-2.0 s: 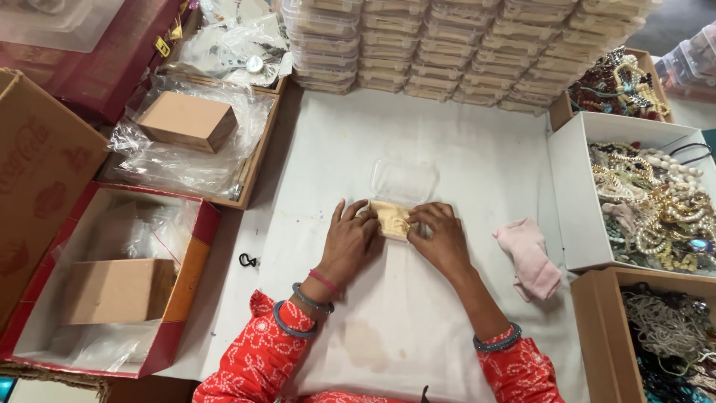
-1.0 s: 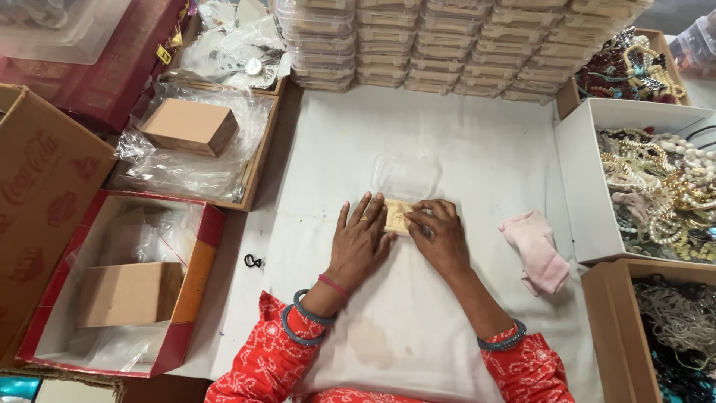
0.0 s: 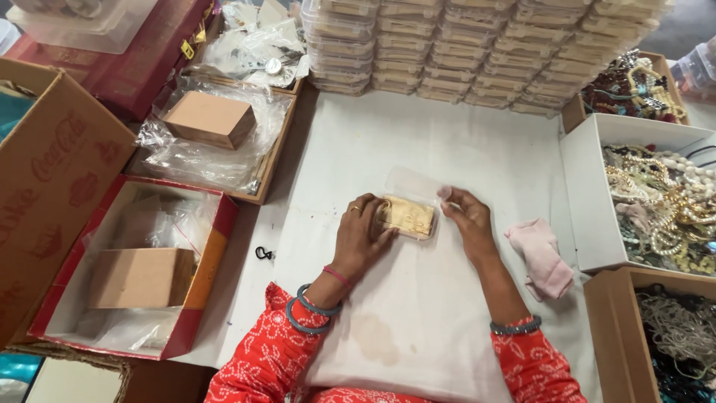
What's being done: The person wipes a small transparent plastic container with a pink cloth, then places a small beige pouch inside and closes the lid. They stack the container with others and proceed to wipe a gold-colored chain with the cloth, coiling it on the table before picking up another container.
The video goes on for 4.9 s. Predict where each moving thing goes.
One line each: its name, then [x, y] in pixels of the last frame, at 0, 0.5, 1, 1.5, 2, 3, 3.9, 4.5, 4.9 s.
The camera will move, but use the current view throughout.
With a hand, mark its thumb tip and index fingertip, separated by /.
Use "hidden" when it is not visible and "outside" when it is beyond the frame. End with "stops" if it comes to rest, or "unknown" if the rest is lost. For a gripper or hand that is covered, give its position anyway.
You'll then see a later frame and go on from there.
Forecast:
left hand: [392, 229]/[382, 198] [383, 238]/[385, 196] [389, 237]/[380, 188] [374, 209]/[383, 201] [386, 237]/[383, 202] [386, 233]/[385, 202] [382, 230]/[384, 204] [382, 229]/[384, 202] [385, 214]/[375, 200]
right hand: [444, 205]/[444, 190] [442, 231]/[428, 216] [445, 230]/[427, 214] [441, 227]/[425, 216] [434, 226]/[424, 216] [435, 226]/[425, 215] [445, 213]/[444, 203] [437, 219]/[438, 207] [438, 213]/[437, 203]

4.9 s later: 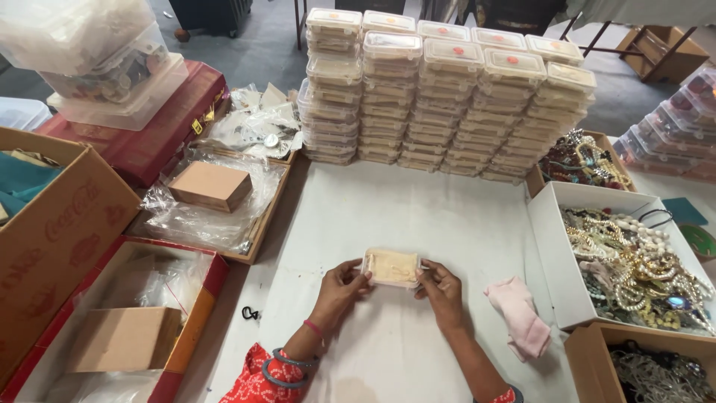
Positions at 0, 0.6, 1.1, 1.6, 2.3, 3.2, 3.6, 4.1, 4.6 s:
small transparent plastic container: [392, 268] [303, 67] [331, 63] [333, 61] [327, 60] stops
small beige pouch: [392, 266] [304, 66] [331, 61] [334, 59] [327, 59] stops
left hand: [369, 273]/[360, 259] [274, 73]/[278, 76] [303, 57]/[302, 64] [314, 61]/[295, 53] [355, 107]/[347, 73] [408, 299]/[405, 270] [404, 303]/[404, 273] [406, 306]/[406, 281] [408, 311]/[408, 283]
right hand: [419, 271]/[418, 261] [414, 264]/[413, 258] [413, 265]/[412, 260] [412, 266]/[411, 261] [413, 267]/[412, 263] [414, 279]/[412, 269] [412, 284]/[410, 275] [411, 287]/[407, 276] [412, 290]/[407, 280]

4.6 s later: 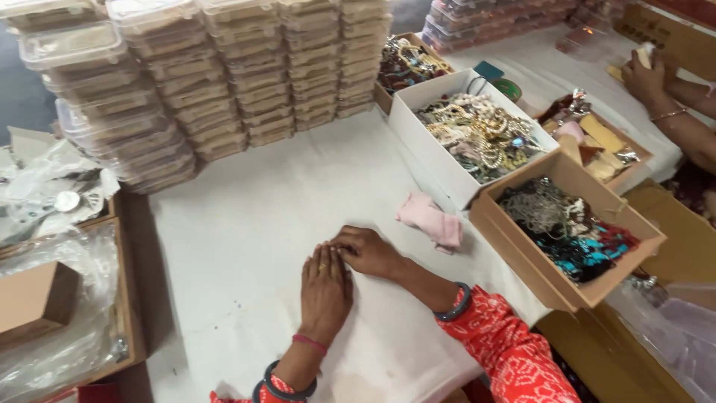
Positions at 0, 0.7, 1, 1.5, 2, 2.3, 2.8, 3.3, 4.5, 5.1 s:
pink cloth: [431, 219] [431, 219] [431, 219] [431, 219] [431, 219] [431, 219] [431, 219] [431, 219] [385, 206] [375, 183]
thin greenish-gold chain: [614, 210] [614, 210] [614, 210] [614, 210] [614, 210] [614, 210] [617, 215] [628, 174] [332, 240] [330, 243]
left hand: [345, 271]/[332, 246] [344, 268]/[335, 243] [345, 270]/[336, 245] [342, 270]/[334, 247] [343, 271]/[334, 247] [343, 271]/[334, 247] [344, 267]/[336, 244] [346, 262]/[337, 238] [322, 291]/[324, 278] [308, 291]/[310, 287]
right hand: [339, 251]/[331, 244] [433, 334]/[415, 324] [556, 229]/[549, 217] [600, 205]/[597, 197] [588, 233]/[587, 224] [645, 211]/[643, 202] [625, 216]/[620, 197] [647, 166]/[647, 158] [397, 216]/[387, 197] [389, 196]/[372, 185]

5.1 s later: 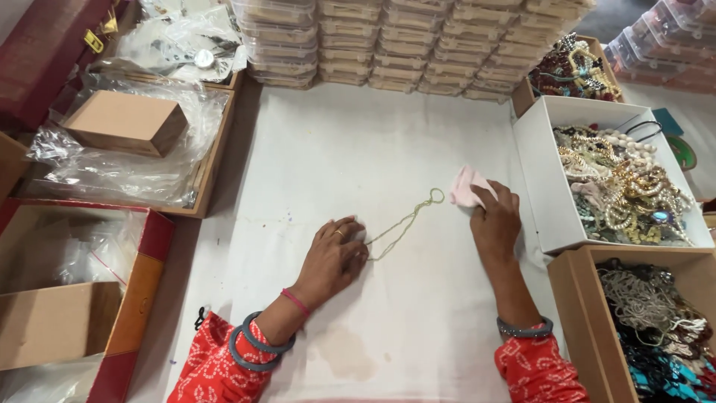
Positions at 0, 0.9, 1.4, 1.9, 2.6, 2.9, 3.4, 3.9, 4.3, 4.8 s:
pink cloth: [470, 189] [398, 227] [401, 218] [471, 188] [470, 186] [472, 187] [469, 187] [413, 236] [398, 212] [412, 201]
thin greenish-gold chain: [403, 225] [412, 208] [414, 196] [421, 208] [439, 200] [448, 192] [420, 212] [410, 195] [402, 235] [393, 230]
left hand: [361, 258]/[364, 255] [354, 252]/[362, 248] [359, 255]/[364, 249] [394, 241]/[389, 231] [455, 169]/[458, 158] [434, 175]/[436, 168] [391, 267]/[386, 232] [386, 268]/[384, 252] [380, 260]/[377, 255] [373, 257]/[371, 256]
right hand: [480, 210]/[468, 190] [420, 237]/[399, 228] [427, 232]/[401, 221] [484, 211]/[473, 189] [480, 209]/[472, 188] [480, 210]/[473, 189] [455, 208]/[468, 190] [424, 246]/[414, 233] [406, 225]/[398, 210] [421, 214]/[413, 198]

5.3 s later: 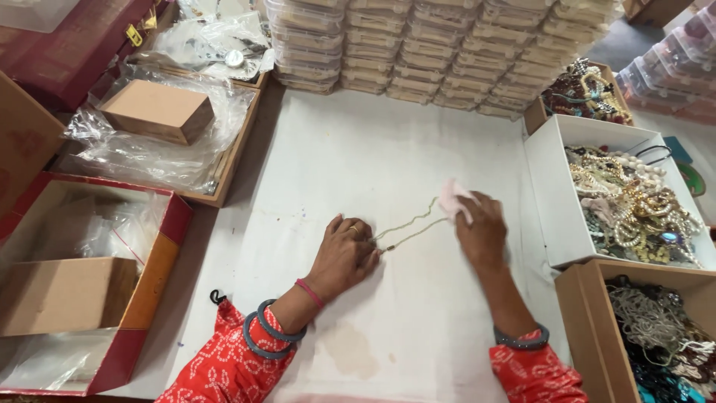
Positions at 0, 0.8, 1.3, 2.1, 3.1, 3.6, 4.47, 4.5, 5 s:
pink cloth: [454, 200] [398, 229] [477, 201] [476, 201] [426, 221] [399, 227] [459, 206] [451, 209] [461, 207]
thin greenish-gold chain: [412, 226] [444, 209] [428, 226] [479, 163] [408, 231] [444, 210] [417, 235] [415, 236] [420, 231]
left hand: [376, 254]/[372, 254] [375, 255]/[373, 254] [388, 241]/[380, 237] [475, 165]/[465, 159] [382, 267]/[383, 262] [382, 266]/[382, 260] [379, 259]/[383, 253] stops
right hand: [459, 214]/[456, 200] [411, 240]/[403, 229] [484, 212]/[479, 200] [481, 212]/[478, 201] [436, 232]/[429, 222] [406, 238]/[401, 227] [462, 218]/[456, 207] [457, 219]/[452, 208] [465, 221]/[462, 210]

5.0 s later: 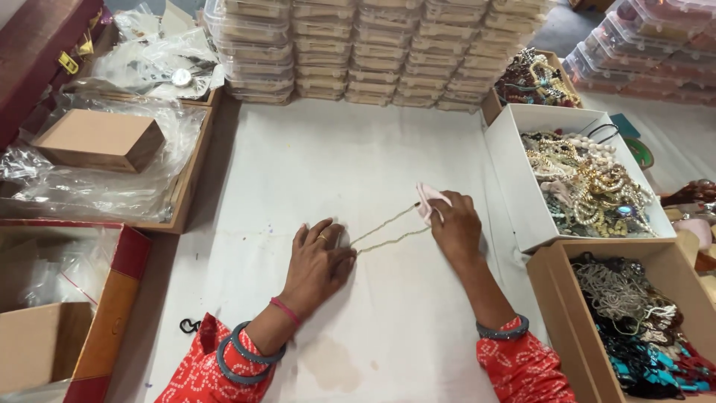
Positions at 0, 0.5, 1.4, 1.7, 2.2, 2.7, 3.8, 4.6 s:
pink cloth: [430, 200] [424, 199] [442, 199] [442, 198] [442, 199] [383, 249] [394, 207] [379, 224]
thin greenish-gold chain: [389, 229] [388, 229] [418, 219] [411, 213] [411, 213] [390, 213] [378, 235] [367, 239]
left hand: [348, 262]/[353, 258] [347, 259]/[345, 256] [408, 225]/[405, 218] [437, 163]/[443, 153] [363, 259]/[373, 252] [367, 274]/[366, 251] [358, 268]/[367, 248] [356, 263]/[361, 244]
right hand: [435, 213]/[431, 203] [433, 204]/[432, 198] [449, 207]/[446, 197] [449, 206]/[446, 197] [449, 207]/[445, 198] [397, 257]/[388, 251] [406, 214]/[399, 203] [390, 237]/[381, 228]

